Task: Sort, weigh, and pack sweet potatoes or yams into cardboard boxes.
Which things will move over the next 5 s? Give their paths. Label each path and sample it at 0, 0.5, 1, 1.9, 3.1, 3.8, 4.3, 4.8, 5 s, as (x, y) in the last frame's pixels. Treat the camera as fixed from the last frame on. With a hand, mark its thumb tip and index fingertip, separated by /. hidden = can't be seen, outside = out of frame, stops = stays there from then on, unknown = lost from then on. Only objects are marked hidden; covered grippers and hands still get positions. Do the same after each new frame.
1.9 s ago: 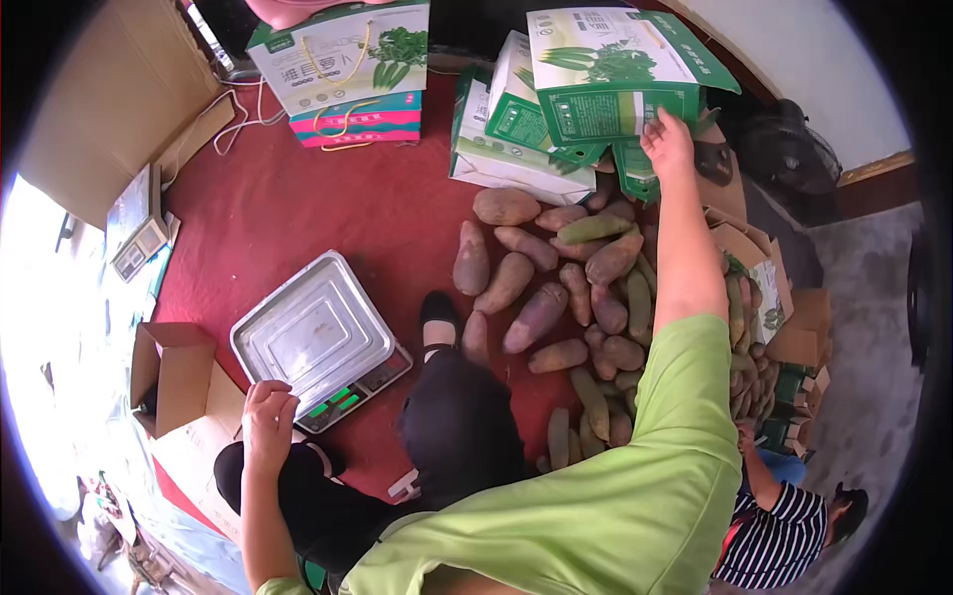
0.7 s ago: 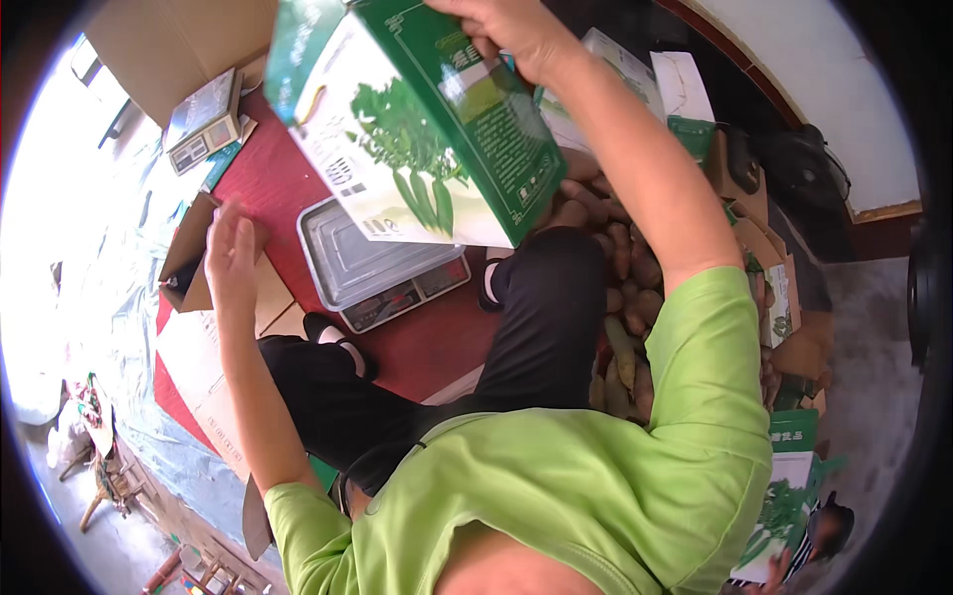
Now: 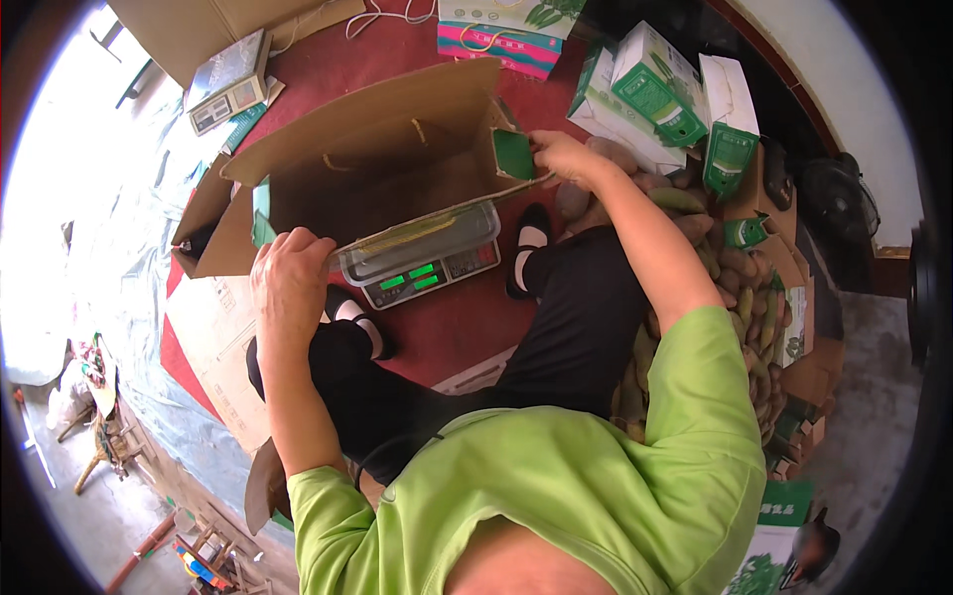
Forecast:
green and white cardboard gift box: (384, 171) (390, 204) (396, 203) (415, 183) (404, 192) (398, 193) (396, 195) (387, 197) (385, 195)
long green radish: hidden hidden hidden hidden (630, 349) (636, 339) (654, 206) (396, 203) (401, 222)
left hand: (326, 255)/(332, 246) (356, 303)/(373, 275) (343, 288)/(359, 266) (336, 269)/(345, 249) (334, 286)/(348, 257) (343, 281)/(354, 257) (349, 280)/(356, 260) (350, 274)/(359, 253) (345, 273)/(354, 257)
right hand: (533, 162)/(517, 147) (532, 171)/(514, 164) (540, 183)/(524, 179) (619, 355)/(622, 350) (630, 378)/(647, 373) (636, 349)/(637, 353) (686, 249)/(680, 232) (422, 199)/(419, 175) (411, 197)/(398, 184)

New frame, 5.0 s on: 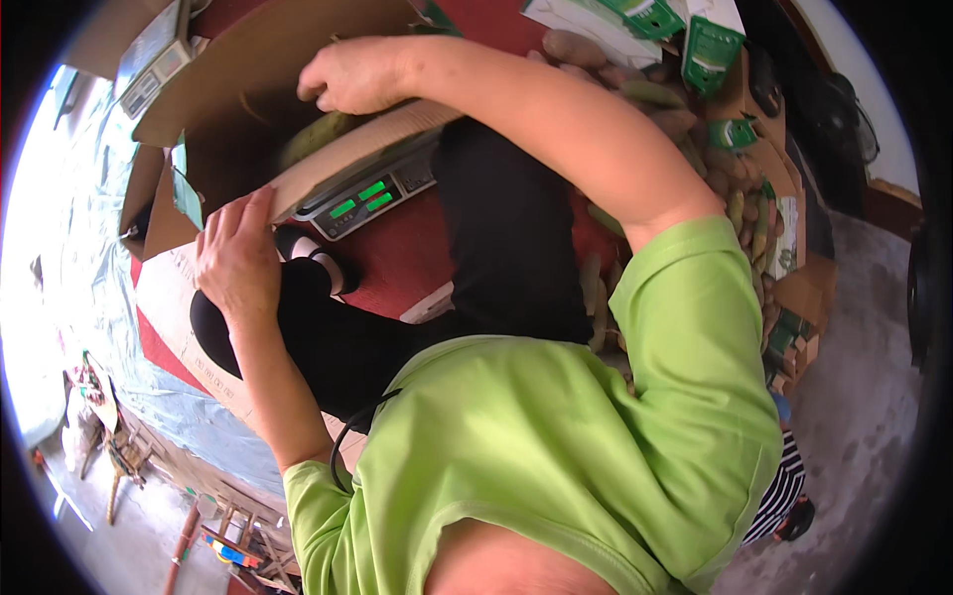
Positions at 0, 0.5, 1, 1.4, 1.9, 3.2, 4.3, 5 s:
green and white cardboard gift box: (290, 112) (319, 104) (324, 110) (314, 113) (312, 117) (315, 111) (318, 111) (309, 109)
slender green radish: (591, 285) (591, 285) (591, 285) (577, 276) (570, 223) hidden hidden hidden
curved green radish: hidden hidden hidden hidden hidden hidden (565, 203) (583, 182)
right hand: (323, 108)/(309, 98) (609, 155)/(608, 143) (575, 323)/(581, 323) (560, 303)/(573, 308) (566, 261)/(568, 254) (543, 71)/(533, 53) (579, 219)/(602, 195) (599, 188)/(614, 181)

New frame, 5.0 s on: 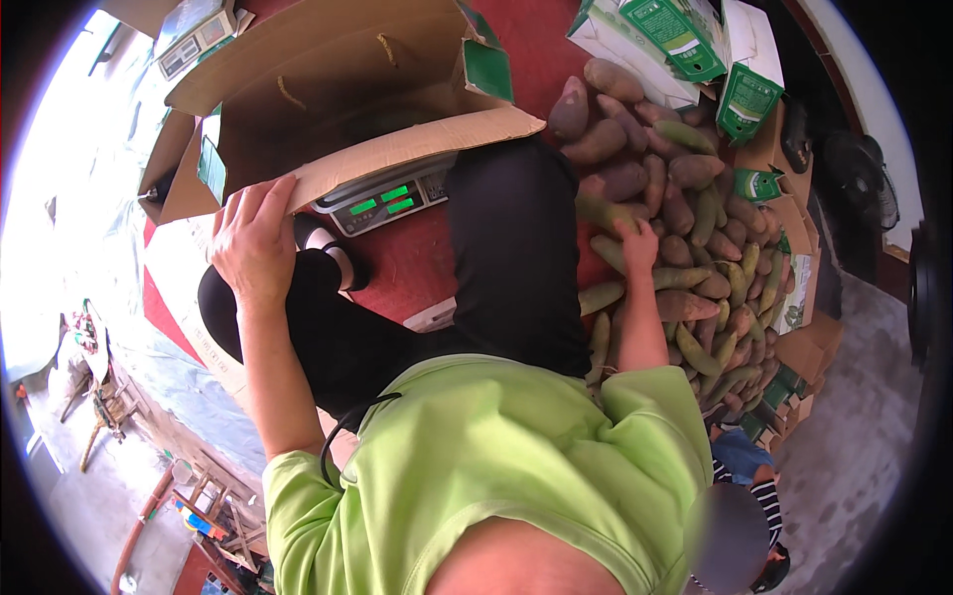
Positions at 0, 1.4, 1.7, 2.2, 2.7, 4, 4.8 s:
curved green radish: (605, 214) (424, 97) stops
green radish: (681, 277) (681, 277) (681, 277) (678, 276) (659, 271) hidden hidden
reddish sweet potato: (685, 306) (685, 306) (685, 306) (685, 306) (685, 306) (685, 306) (671, 288)
right hand: (620, 223)/(636, 218) (606, 219)/(610, 210) (587, 281)/(592, 278) (642, 265)/(637, 268) (632, 260)/(622, 264) (563, 107)/(562, 95) (657, 299)/(683, 317)

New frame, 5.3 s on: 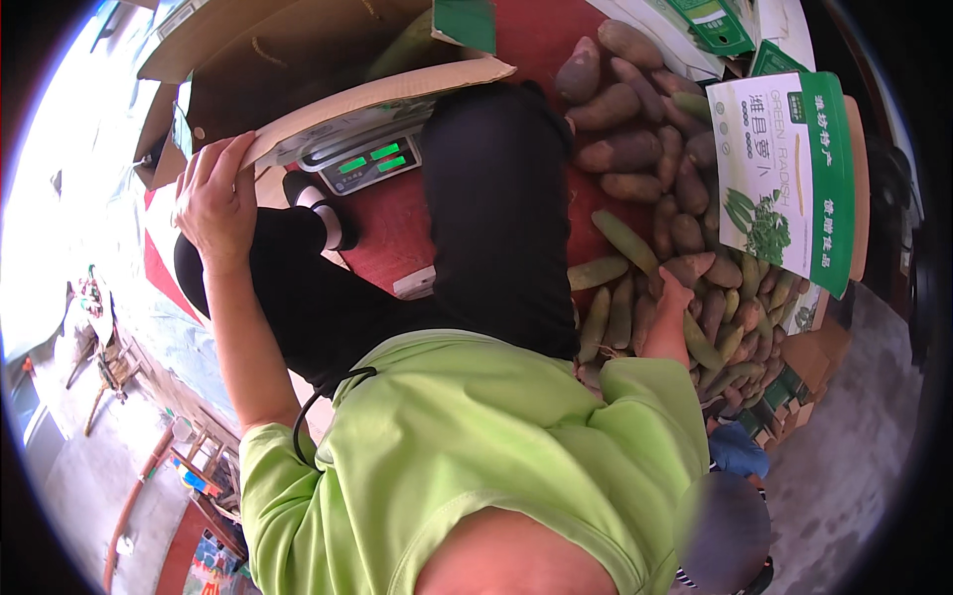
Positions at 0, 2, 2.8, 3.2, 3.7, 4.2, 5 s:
reddish sweet potato: (683, 271) hidden hidden (322, 83) (322, 83) (322, 83) hidden
thick green radish: (597, 272) (597, 272) (597, 272) (608, 268) (593, 247) (648, 97) (373, 71)
right hand: (661, 270)/(686, 292) outside (590, 292)/(597, 282) (576, 289)/(573, 267) (589, 258)/(599, 238) (651, 107)/(681, 81) (572, 44)/(578, 19)

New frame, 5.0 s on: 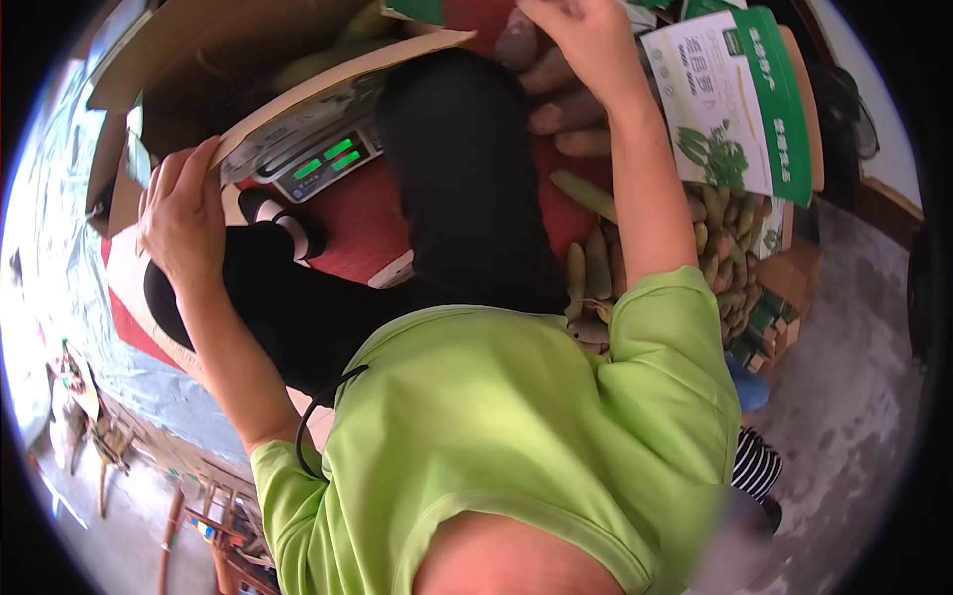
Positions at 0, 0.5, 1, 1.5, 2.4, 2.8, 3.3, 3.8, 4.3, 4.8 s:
green and white cardboard gift box: (261, 77) (264, 59) (270, 83) (281, 85) (281, 75) (277, 77) (277, 77) (278, 83) (274, 65) (274, 65)
long tapered green radish: (585, 193) (588, 198) (585, 200) (584, 198) (633, 114) outside (281, 56) stops
left hand: (208, 163)/(210, 140) (179, 166)/(181, 152) (116, 190)/(129, 174) (123, 185)/(135, 173) (145, 166)/(153, 166) (152, 169)/(155, 169) (144, 176)/(151, 171) (108, 191)/(122, 177) (80, 220)/(93, 197) (89, 165)/(111, 158)
right hand: (524, 7)/outside (609, 207)/(609, 209) (614, 211)/(600, 221) (611, 199)/(601, 206) (621, 117)/(656, 105) outside outside (556, 113)/(557, 105) (526, 15)/(522, 8) outside

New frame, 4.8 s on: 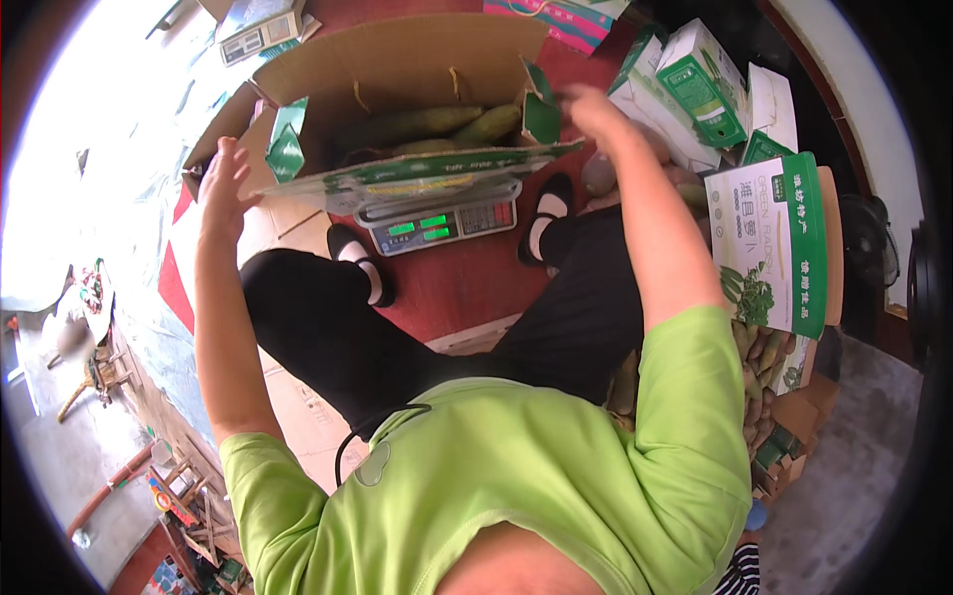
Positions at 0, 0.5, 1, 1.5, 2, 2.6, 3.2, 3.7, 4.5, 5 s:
green and white cardboard gift box: (414, 126) (408, 128) (407, 122) (301, 133) (209, 308) (319, 432) hidden hidden hidden hidden
green and white cardboard gift box: (770, 245) (770, 245) (770, 245) (770, 245) (770, 245) (770, 245) (770, 245) (785, 254) (753, 220) (611, 44)
long tapered green radish: (417, 123) (417, 123) (417, 123) (329, 133) hidden hidden hidden hidden hidden hidden
left hand: (227, 138)/(241, 143) (260, 142)/(283, 161) (253, 147)/(277, 155) (190, 212)/(211, 198) (181, 396)/(194, 383) (191, 422)/(204, 409) (161, 361)/(171, 343) (253, 181)/(271, 163) (393, 165)/(397, 153) (348, 138)/(353, 124)
right hand: (558, 102)/(548, 96) (544, 112)/(535, 111) (546, 106)/(531, 104) (425, 50)/(415, 59) (245, 223)/(247, 222) (276, 362)/(272, 359) (344, 130)/(330, 115) (788, 215)/(802, 204) (805, 223)/(808, 217) (664, 53)/(669, 42)

